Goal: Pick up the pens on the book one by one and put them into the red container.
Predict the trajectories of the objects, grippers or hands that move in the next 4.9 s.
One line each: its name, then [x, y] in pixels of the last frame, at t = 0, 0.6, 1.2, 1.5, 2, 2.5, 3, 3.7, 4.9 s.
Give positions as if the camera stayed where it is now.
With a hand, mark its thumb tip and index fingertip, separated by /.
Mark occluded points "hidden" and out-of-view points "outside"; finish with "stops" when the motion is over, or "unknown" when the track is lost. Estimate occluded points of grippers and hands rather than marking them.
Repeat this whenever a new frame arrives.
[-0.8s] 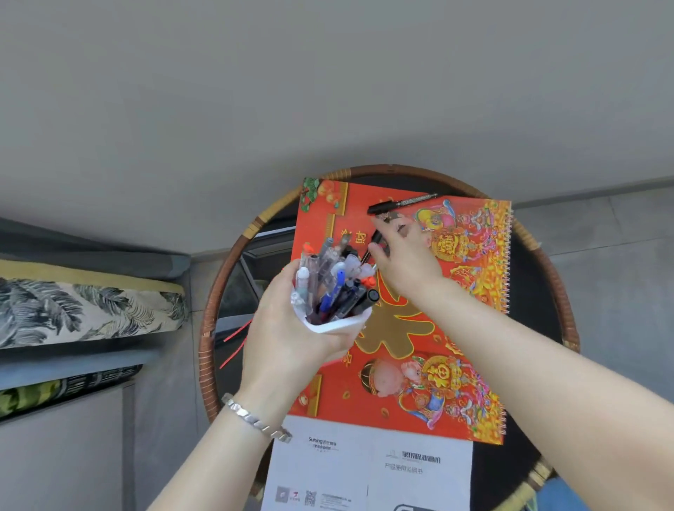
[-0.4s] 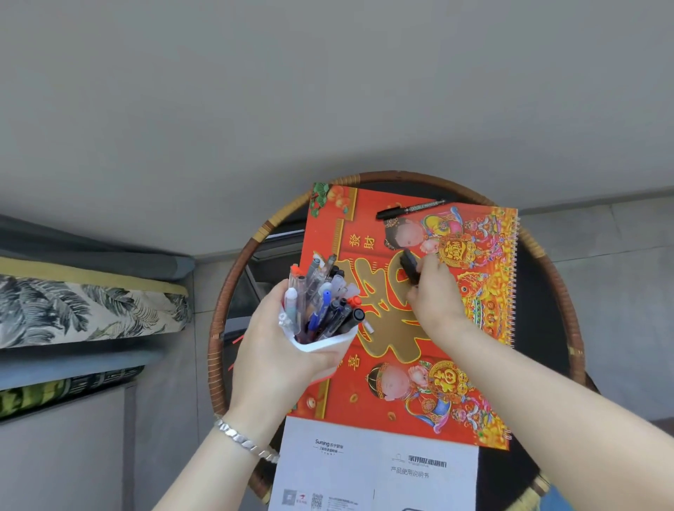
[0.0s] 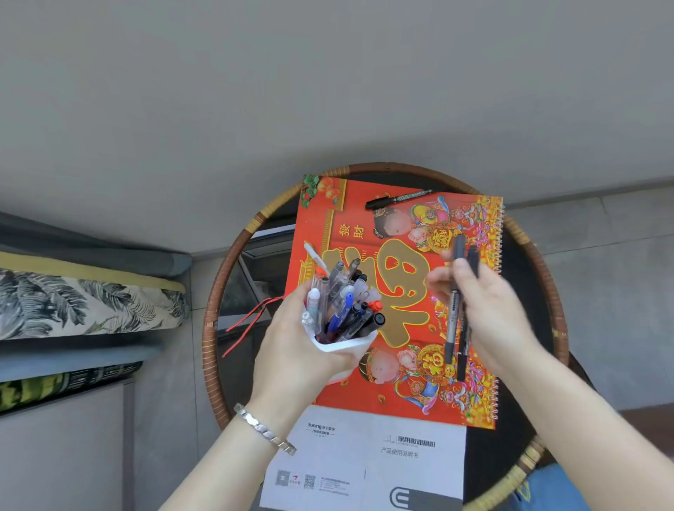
white-rimmed pen holder with pens: [341, 319] [405, 359] [390, 353] [368, 340] [289, 292] [344, 302] [420, 339] [395, 302] [419, 309]
pair of black pens: [460, 307] [476, 361] hidden hidden hidden hidden hidden hidden hidden
white pen: [318, 261] [318, 261] [318, 261] [318, 261] [367, 261] [500, 261] [534, 308] [414, 289] hidden
black capped marker: [398, 199] [398, 199] [398, 199] [398, 199] [398, 199] [398, 199] [398, 199] [398, 199] [455, 306]
left hand: [373, 355]/[341, 295] [434, 409]/[411, 333] [413, 390]/[393, 303] [403, 375]/[382, 297] [321, 322]/[286, 265] [386, 333]/[346, 281] [453, 387]/[422, 295] [422, 344]/[405, 280] [451, 345]/[424, 275]
right hand: [456, 256]/[437, 253] [463, 330]/[452, 321] [421, 337]/[406, 307] [394, 336]/[377, 292] [341, 281]/[345, 265] [468, 251]/[458, 226] [447, 301]/[565, 228] [439, 228]/[417, 218] [449, 312]/[456, 268]

